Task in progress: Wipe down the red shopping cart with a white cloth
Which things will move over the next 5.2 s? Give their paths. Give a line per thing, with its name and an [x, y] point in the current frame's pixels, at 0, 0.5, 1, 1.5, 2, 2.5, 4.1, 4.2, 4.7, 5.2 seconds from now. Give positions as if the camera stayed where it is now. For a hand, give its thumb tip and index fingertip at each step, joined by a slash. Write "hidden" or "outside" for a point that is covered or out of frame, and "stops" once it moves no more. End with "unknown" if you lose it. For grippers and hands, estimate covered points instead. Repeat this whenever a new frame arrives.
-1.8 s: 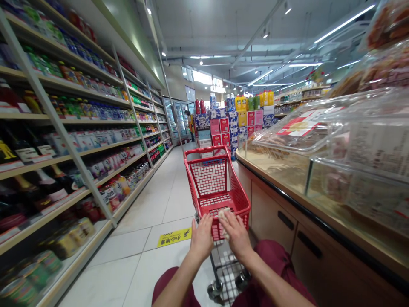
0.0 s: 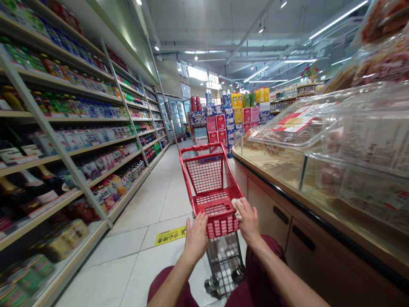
red shopping cart: [212, 193] [211, 194] [206, 196] [189, 206] [169, 216] [169, 217] [200, 196] [192, 195] [192, 195] [192, 191]
white cloth: [237, 207] [233, 211] [238, 207] [227, 223] [221, 211] [219, 209] [222, 197] [226, 194] [244, 189] [230, 192]
left hand: [202, 233]/[208, 216] [203, 224]/[207, 216] [214, 229]/[213, 227] [206, 230]/[211, 209] [198, 228]/[198, 208] [204, 231]/[202, 209] [207, 207]/[206, 198] [203, 210]/[200, 197] [208, 214]/[210, 199] [204, 209]/[204, 196]
right hand: [240, 219]/[231, 205] [242, 219]/[232, 205] [243, 215]/[234, 204] [234, 231]/[220, 218] [229, 220]/[217, 205] [229, 217]/[217, 204] [225, 205]/[223, 194] [230, 205]/[226, 195] [243, 201]/[238, 188] [239, 200]/[231, 188]

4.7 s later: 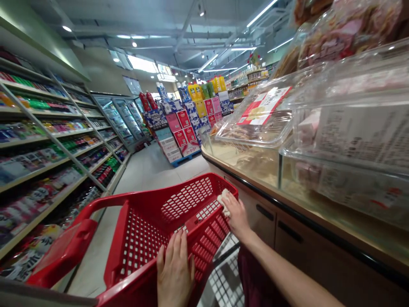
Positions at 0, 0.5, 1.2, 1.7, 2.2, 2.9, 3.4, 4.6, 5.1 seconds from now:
red shopping cart: [160, 239] [158, 231] [164, 230] [155, 238] [149, 239] [157, 233] [161, 233] [163, 231] [164, 229]
white cloth: [224, 200] [209, 208] [206, 209] [222, 198] [202, 211] [212, 205] [219, 203] [214, 206] [200, 216]
left hand: [187, 257]/[186, 233] [181, 250]/[178, 230] [178, 247]/[175, 229] [178, 251]/[175, 230] [178, 249]/[176, 228] [173, 249]/[170, 227] [177, 248]/[172, 227] [181, 246]/[173, 225] [182, 244]/[175, 224]
right hand: [226, 215]/[216, 201] [222, 215]/[209, 204] [221, 213]/[209, 205] [225, 213]/[214, 200] [214, 218]/[202, 207] [224, 214]/[210, 204] [224, 215]/[213, 202] [223, 215]/[210, 204] [215, 221]/[199, 214]

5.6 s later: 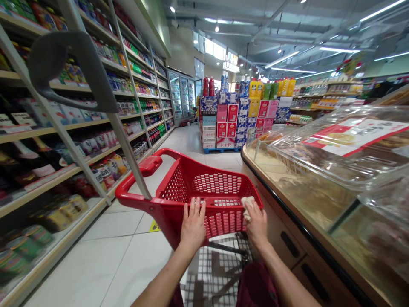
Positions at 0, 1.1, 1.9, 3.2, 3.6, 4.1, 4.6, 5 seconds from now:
white cloth: [247, 206] [234, 207] [228, 208] [214, 206] [165, 204] [145, 155] [150, 163] [161, 194]
left hand: [203, 220]/[204, 202] [204, 221]/[205, 202] [191, 220]/[192, 201] [146, 207]/[138, 189] [143, 210]/[149, 192] [140, 211]/[149, 193] stops
right hand: [247, 218]/[240, 203] [238, 221]/[230, 207] [232, 219]/[225, 204] [218, 214]/[210, 200] [167, 217]/[159, 208] [137, 178]/[122, 170] [142, 178]/[131, 167] [165, 197]/[155, 184]

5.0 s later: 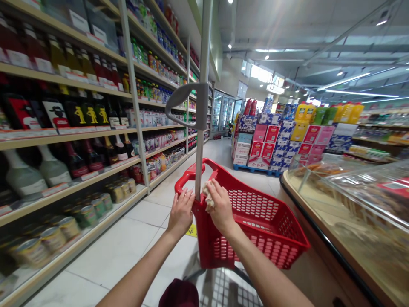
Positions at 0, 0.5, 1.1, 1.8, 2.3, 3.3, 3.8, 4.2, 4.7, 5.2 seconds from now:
red shopping cart: [242, 220] [239, 216] [239, 213] [236, 213] stops
white cloth: [208, 197] [230, 219] [246, 222] [272, 229] [258, 229] [303, 243] [266, 239] [266, 240] [290, 258] hidden
left hand: [187, 209]/[196, 195] [211, 216]/[216, 199] [230, 228]/[232, 211] [229, 229]/[231, 212] [228, 230]/[231, 213] [229, 230]/[231, 212] [264, 240]/[263, 231] [262, 249]/[266, 240] [231, 224]/[236, 213] [244, 232]/[247, 217]
right hand: [210, 201]/[205, 187] [238, 230]/[229, 211] [249, 231]/[244, 214] [277, 235]/[273, 228] [264, 239]/[255, 221] [301, 249]/[298, 237] [274, 239]/[271, 232] [275, 245]/[273, 230] [300, 269]/[291, 250] unknown

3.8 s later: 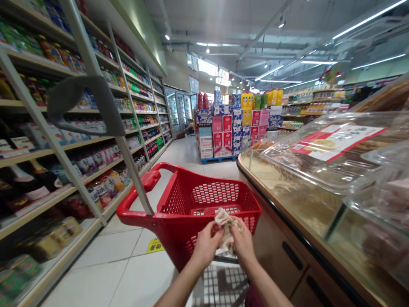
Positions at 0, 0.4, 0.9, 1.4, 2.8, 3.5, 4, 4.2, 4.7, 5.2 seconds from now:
white cloth: [224, 228] [226, 227] [251, 231] hidden [228, 255] [226, 236] [234, 244] [241, 231] [248, 223] [226, 219]
left hand: [221, 230]/[222, 221] [222, 239]/[226, 228] [193, 227]/[197, 213] [206, 230]/[207, 214] [227, 252]/[228, 248] [225, 231]/[225, 227] [232, 242]/[236, 245] [226, 246]/[228, 245] [190, 225]/[192, 212] [190, 227]/[193, 213]
right hand: [231, 225]/[229, 218] [234, 228]/[232, 215] [258, 237]/[250, 225] unknown

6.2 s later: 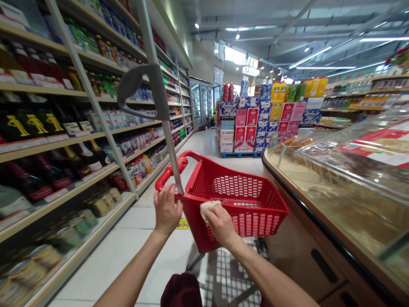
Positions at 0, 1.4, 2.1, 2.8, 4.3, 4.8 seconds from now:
white cloth: [208, 209] [238, 206] [273, 210] [265, 211] [246, 209] [260, 212]
left hand: [180, 202]/[180, 187] [194, 206]/[193, 192] [207, 212]/[212, 198] [208, 214]/[211, 198] [207, 222]/[210, 200] [210, 220]/[213, 199]
right hand: [210, 221]/[205, 219] [240, 209]/[233, 198] [272, 211]/[265, 200] [273, 217]/[263, 203] [254, 211]/[246, 201] [260, 213]/[254, 202]

